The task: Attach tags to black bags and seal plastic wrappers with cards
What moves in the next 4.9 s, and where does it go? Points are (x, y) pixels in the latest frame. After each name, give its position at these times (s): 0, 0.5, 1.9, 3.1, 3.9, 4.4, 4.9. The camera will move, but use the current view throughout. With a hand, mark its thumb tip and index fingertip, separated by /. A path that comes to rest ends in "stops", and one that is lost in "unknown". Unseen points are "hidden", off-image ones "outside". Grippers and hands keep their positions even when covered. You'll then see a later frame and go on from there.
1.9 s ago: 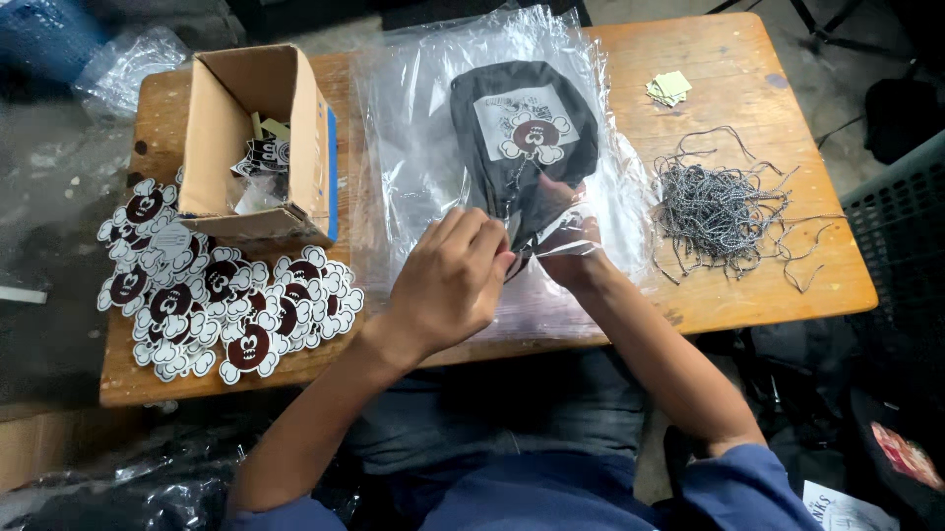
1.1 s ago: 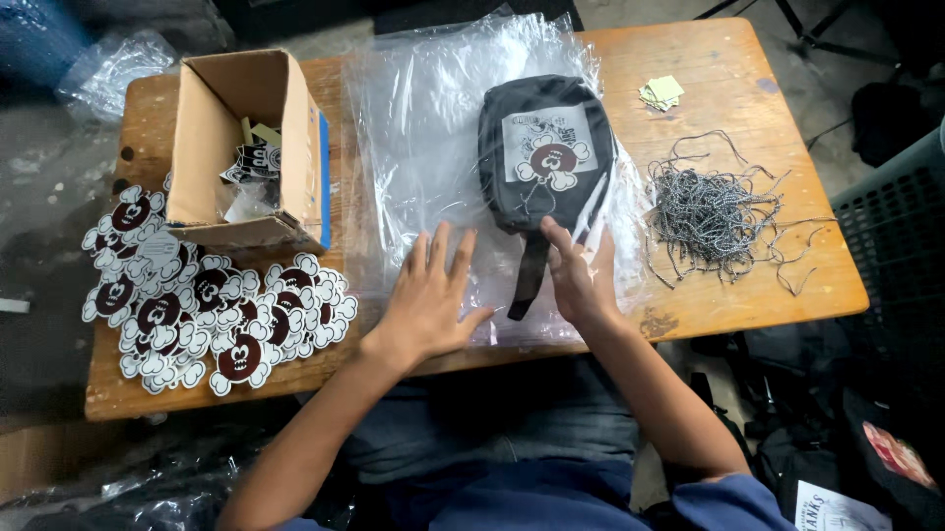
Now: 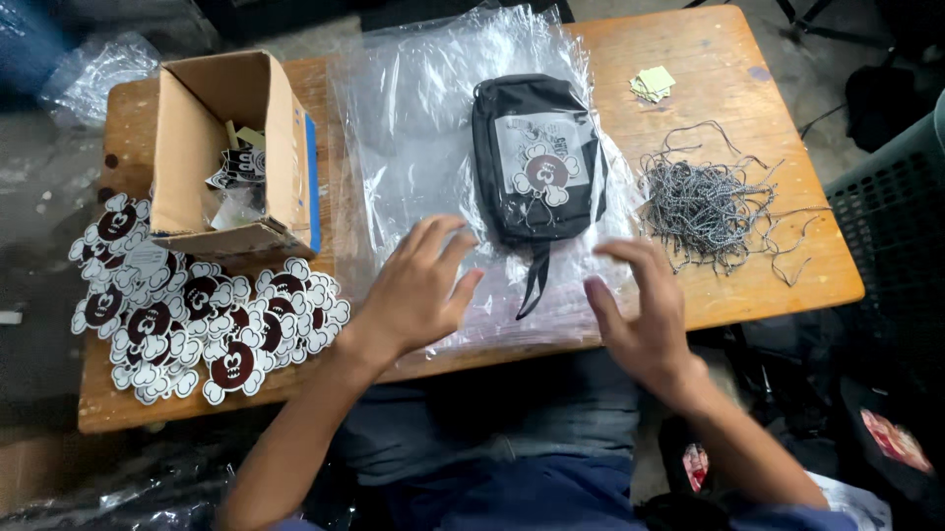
clear plastic wrapper: (480, 180) (478, 173) (496, 177) (489, 181) (481, 177) (487, 176) (491, 152)
left hand: (479, 273)/(476, 242) (510, 243)/(510, 195) (545, 309)/(543, 270) (522, 252)/(519, 254) (430, 328)/(438, 307) (422, 319)/(431, 314) (418, 274)/(411, 287)
right hand: (584, 279)/(598, 244) (530, 236)/(545, 175) (665, 74)/(668, 84) (504, 240)/(533, 166) (588, 336)/(593, 302) (638, 290)/(636, 286) (654, 243)/(643, 259)

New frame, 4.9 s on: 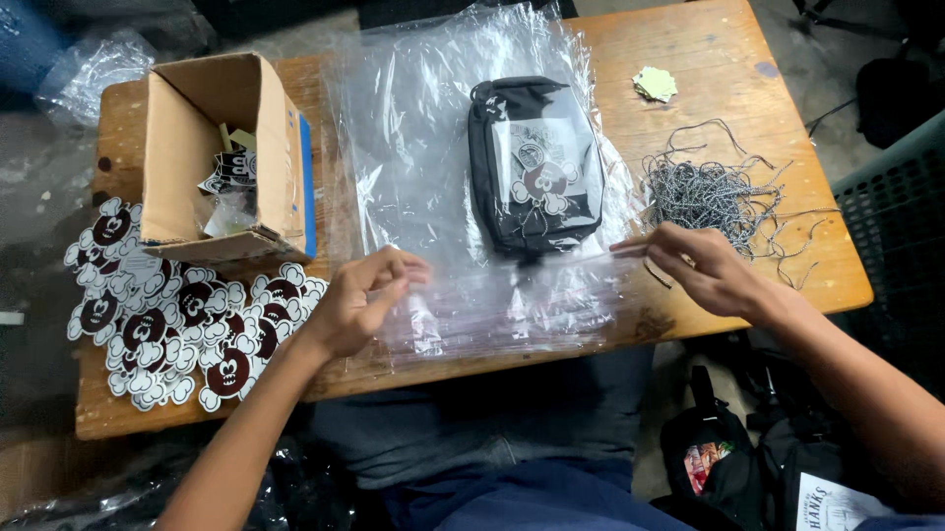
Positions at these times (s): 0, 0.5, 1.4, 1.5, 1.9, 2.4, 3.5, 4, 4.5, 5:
black pouch with white print: (536, 165) (536, 165) (535, 165) (538, 165) (482, 207) outside outside stops
clear plastic wrapper: (480, 159) (475, 143) (474, 147) (477, 150) (466, 167) outside outside stops
black pouch with colorful anime print: (903, 451) (903, 451) (903, 451) (903, 451) (903, 451) (903, 451) (903, 451) (903, 451) (903, 451) outside
left hand: (407, 283)/(400, 296) (401, 223)/(397, 233) (475, 244)/(517, 221) (484, 228)/(524, 208) (329, 289)/(255, 226) outside (325, 506)/(329, 486) (765, 461)/(780, 452) outside (885, 464)/(885, 428)
right hand: (649, 250)/(638, 265) (608, 193)/(611, 208) (535, 266)/(534, 213) (533, 227)/(520, 203) (588, 207)/(577, 191) (313, 500)/(294, 459) (408, 470)/(409, 468) (830, 465)/(828, 458) outside outside

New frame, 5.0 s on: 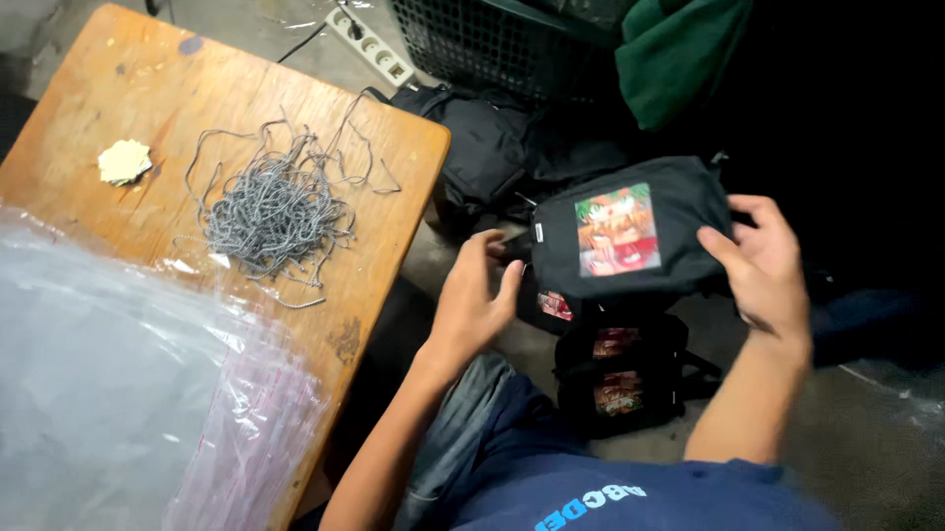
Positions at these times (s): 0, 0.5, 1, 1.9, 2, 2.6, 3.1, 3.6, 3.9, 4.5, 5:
black pouch with colorful anime print: (628, 233) (368, 358) (77, 448) (76, 417) stops
thin gray string: hidden hidden hidden hidden hidden (193, 201) (82, 195) outside outside outside outside
left hand: (518, 266)/(503, 235) (271, 447)/(252, 425) outside outside (11, 498)/outside (62, 465)/(51, 450) (26, 520)/(15, 512) outside outside outside outside
right hand: (705, 232)/(725, 204) (343, 264)/(319, 244) outside (130, 197)/(136, 200) (162, 187)/(168, 181) (203, 205)/(196, 194) (27, 149)/outside outside outside outside outside

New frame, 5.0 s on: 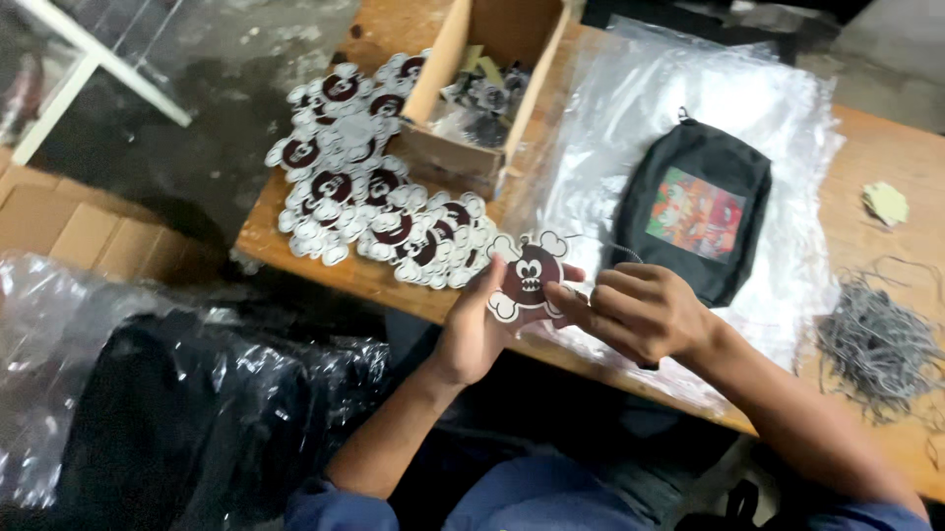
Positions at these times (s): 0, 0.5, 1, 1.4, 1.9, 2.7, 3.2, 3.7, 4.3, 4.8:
black pouch with colorful anime print: (691, 215) (691, 215) (691, 215) (691, 215) (691, 215) (691, 215) (691, 215) (691, 215) (702, 210) (716, 208)
skull and crossbones tag: (530, 277) (730, 198) (710, 216) (711, 221) (706, 223) (693, 228) (703, 231) (727, 247) (759, 267) (736, 280)
thin gray string: (598, 243) (846, 185) (753, 213) (757, 217) (749, 216) (755, 221) (786, 223) (804, 216) (689, 272) (689, 268)
left hand: (506, 258)/(557, 257) (753, 201)/(718, 223) (734, 217)/(754, 204) (735, 226)/(756, 206) (711, 230)/(743, 210) (684, 216)/(727, 204) (683, 236)/(728, 210) (642, 291)/(698, 264) (674, 267)/(653, 281) (674, 262)/(657, 272)
right hand: (572, 302)/(557, 303) (845, 192)/(850, 170) (764, 214)/(762, 208) (759, 217)/(767, 212) (749, 221)/(772, 205) (781, 215)/(768, 208) (828, 204)/(824, 198) (811, 221)/(810, 212) (692, 293)/(707, 262) (705, 283)/(709, 250)

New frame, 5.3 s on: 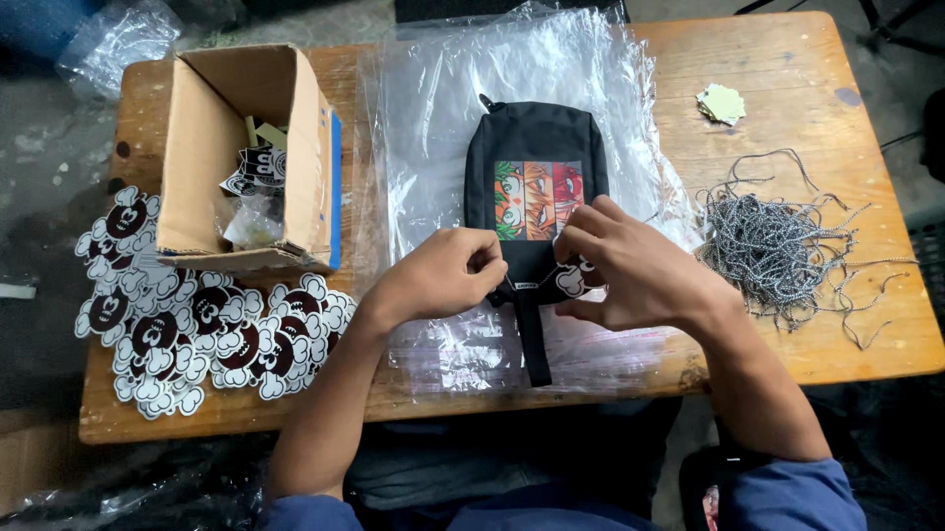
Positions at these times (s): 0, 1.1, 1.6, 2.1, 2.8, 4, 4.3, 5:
skull and crossbones tag: (580, 271) (557, 252) (555, 257) stops
thin gray string: (534, 283) (512, 275) (544, 267) (542, 243) (537, 231) (538, 240) (538, 240) (545, 246)
left hand: (503, 263)/(488, 283) (507, 245)/(501, 264) (528, 226)/(525, 249) (527, 241)/(533, 233) (532, 233)/(538, 226) (527, 248)/(544, 241) (530, 240)/(533, 243) (539, 242)/(547, 239)
right hand: (559, 312)/(564, 262) (599, 245)/(596, 237) (591, 237)/(580, 244) (554, 238)/(549, 233) (535, 234)/(533, 220) (537, 240)/(539, 244) stops

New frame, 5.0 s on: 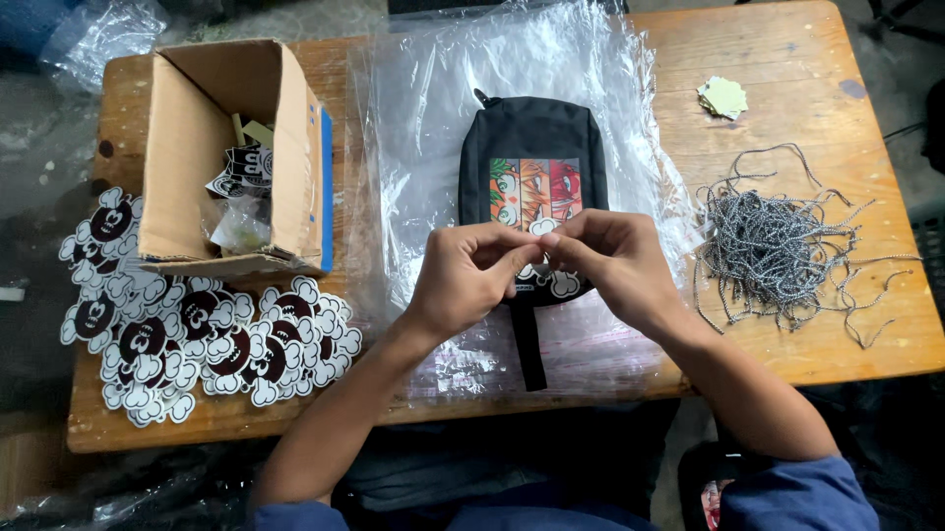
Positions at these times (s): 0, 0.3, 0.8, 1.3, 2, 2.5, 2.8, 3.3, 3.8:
skull and crossbones tag: (551, 264) (552, 264) (545, 265) (548, 265) (547, 265) (544, 267) (541, 265) (536, 241) (541, 224)
thin gray string: (542, 248) (536, 236) (532, 239) (536, 238) (541, 237) (538, 243) (528, 244) (516, 273) (516, 273)
left hand: (537, 245)/(545, 241) (530, 243)/(539, 243) (528, 244)/(530, 246) (530, 234)/(537, 243) (537, 237)/(541, 242) (538, 246)/(534, 248) (521, 250)/(524, 248) (494, 211)/(486, 201) (489, 213)/(458, 181)
right hand: (541, 240)/(540, 247) (539, 244)/(538, 231) (550, 239)/(542, 250) (545, 239)/(536, 242) (554, 239)/(551, 239) (553, 239)/(552, 246) (549, 242)/(547, 255) (558, 259)/(552, 244) (567, 221)/(610, 160)

